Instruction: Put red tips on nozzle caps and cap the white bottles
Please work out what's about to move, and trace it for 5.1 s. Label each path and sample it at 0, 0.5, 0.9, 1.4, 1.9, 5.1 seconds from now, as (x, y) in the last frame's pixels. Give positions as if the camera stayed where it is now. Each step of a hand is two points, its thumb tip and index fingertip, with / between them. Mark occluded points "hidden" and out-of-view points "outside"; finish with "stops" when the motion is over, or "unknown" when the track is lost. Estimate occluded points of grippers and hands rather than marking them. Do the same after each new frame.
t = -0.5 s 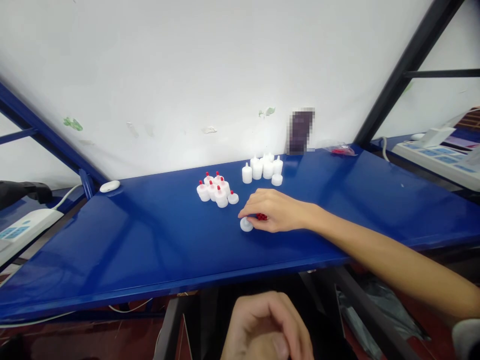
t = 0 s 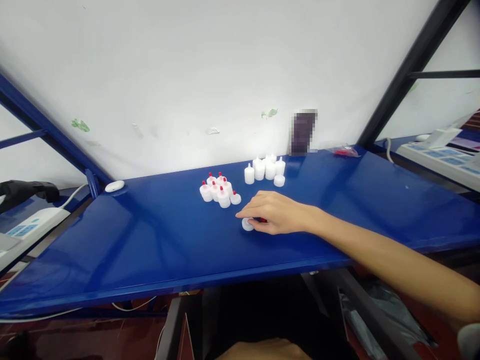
white nozzle cap: (247, 224) (245, 221) (240, 221) (243, 204) (247, 205) (235, 194)
white nozzle cap: (279, 179) (279, 179) (279, 179) (279, 179) (279, 179) (244, 223)
small red tip: hidden (245, 214) (240, 214) (245, 192) (244, 197) (234, 188)
right hand: (250, 221)/(237, 221) (247, 218)/(239, 215) (245, 225)/(234, 217) (248, 207)/(235, 192) (249, 209)/(239, 201) (244, 217)/(242, 217)

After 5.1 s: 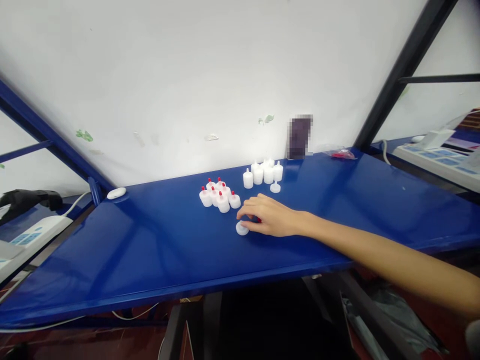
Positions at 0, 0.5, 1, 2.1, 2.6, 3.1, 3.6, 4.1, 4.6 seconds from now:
white nozzle cap: (242, 228) (242, 227) (248, 203) (252, 202) (254, 210) (254, 207) (255, 207) (248, 205) (232, 194)
small red tip: hidden hidden (251, 190) (250, 192) (251, 200) (251, 198) (249, 197) (247, 195) (230, 187)
right hand: (243, 221)/(241, 222) (256, 211)/(255, 213) (250, 187)/(252, 193) (256, 208)/(249, 195) (254, 213)/(251, 203) (255, 209)/(253, 203) (255, 209)/(254, 205) (250, 198)/(249, 201) (235, 188)/(239, 190)

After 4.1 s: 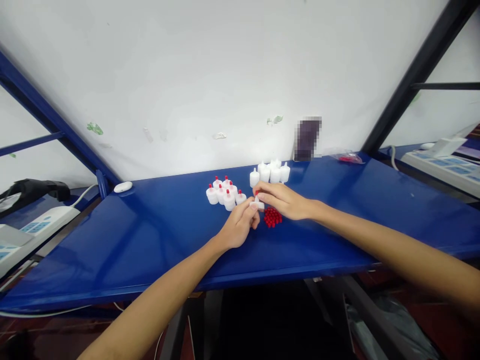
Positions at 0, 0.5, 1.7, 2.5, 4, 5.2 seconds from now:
white nozzle cap: (257, 203) (240, 191) stops
white nozzle cap: hidden hidden (280, 189) (267, 192) (259, 214) (252, 207)
small red tip: (257, 193) (239, 184) stops
left hand: (256, 202)/(260, 214) (270, 224)/(267, 224) (261, 207)/(254, 223) (256, 207)/(260, 204) (265, 227)/(263, 210) (259, 205)/(254, 217)
right hand: (259, 196)/(257, 200) (243, 186)/(246, 188) (279, 184)/(285, 185) (268, 182)/(273, 188) (268, 201)/(271, 205) (272, 198)/(279, 201)

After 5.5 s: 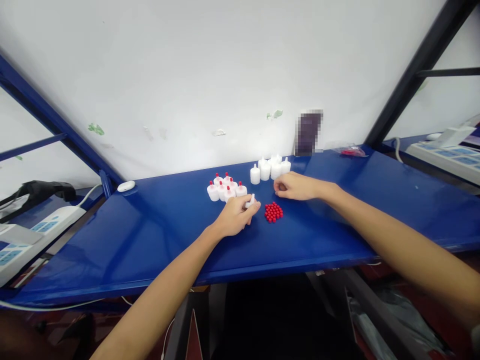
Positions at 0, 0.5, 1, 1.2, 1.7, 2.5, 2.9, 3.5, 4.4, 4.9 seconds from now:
white nozzle cap: (251, 203) (253, 207) (255, 203) (256, 204) (255, 199) (256, 199) (251, 200) (249, 210) (243, 206) (239, 203)
white nozzle cap: hidden hidden hidden hidden hidden hidden hidden (283, 163) (258, 199) (259, 198)
small red tip: hidden (285, 191) (261, 191) (258, 192) (255, 188) (253, 190) (251, 196) (249, 203) (241, 199) (237, 197)
left hand: (261, 202)/(254, 214) (264, 208)/(256, 217) (263, 206)/(257, 215) (266, 207)/(261, 212) (264, 203)/(263, 200) (262, 199)/(253, 212) (261, 200)/(259, 202) (254, 214)/(249, 207) (260, 205)/(253, 190) unknown
right hand: (279, 195)/(281, 196) (288, 195)/(284, 190) (267, 192)/(266, 191) (259, 194)/(260, 189) (260, 195)/(253, 190) (254, 203)/(255, 195) (254, 206)/(247, 190) (280, 163)/(278, 158) (257, 191)/(258, 194) (262, 192)/(258, 193)

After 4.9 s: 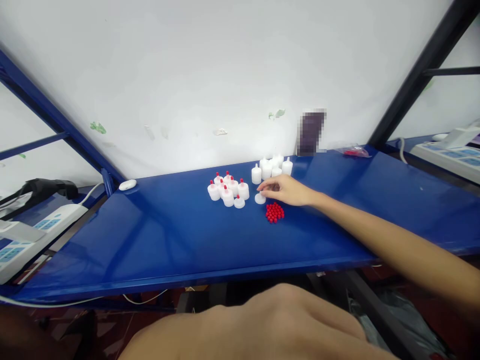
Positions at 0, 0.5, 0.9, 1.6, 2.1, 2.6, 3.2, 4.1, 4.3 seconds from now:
white nozzle cap: (260, 198) (259, 198) (260, 198) (273, 202) (269, 202) (260, 195) (258, 194) (263, 196) (262, 195)
small red tip: hidden hidden (273, 202) (274, 198) (274, 194) (266, 195) (261, 188) (262, 189) (258, 186)
right hand: (263, 192)/(259, 192) (277, 201)/(271, 204) (276, 204)/(271, 206) (266, 189)/(266, 190) (274, 198)/(271, 197) (269, 200)/(264, 199) (268, 196)/(256, 188) (260, 198)/(258, 190) (260, 199)/(256, 188)

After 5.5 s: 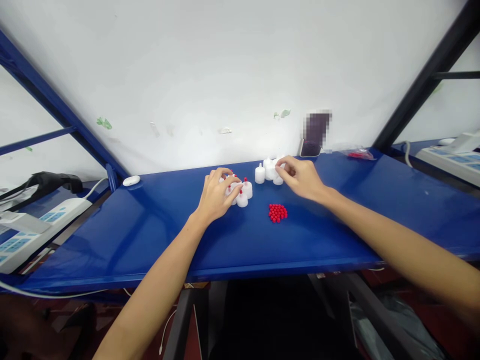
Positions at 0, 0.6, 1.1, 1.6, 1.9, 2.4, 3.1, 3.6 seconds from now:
white nozzle cap: (281, 166) (261, 203) (263, 214) (259, 215) (260, 217) (261, 210) (258, 202) (262, 199)
small red tip: hidden hidden hidden hidden (267, 196) (262, 191) (258, 191) (261, 187)
left hand: (241, 186)/(241, 183) (266, 210)/(263, 205) (269, 221)/(263, 217) (264, 216)/(259, 220) (265, 218)/(259, 220) (268, 211)/(260, 212) (262, 207)/(257, 205) (259, 203)/(260, 200)
right hand: (278, 169)/(277, 169) (266, 194)/(266, 195) (268, 201)/(272, 205) (267, 201)/(269, 202) (269, 199)/(268, 199) (263, 192)/(262, 194) (261, 193)/(258, 196) (264, 204)/(257, 191)

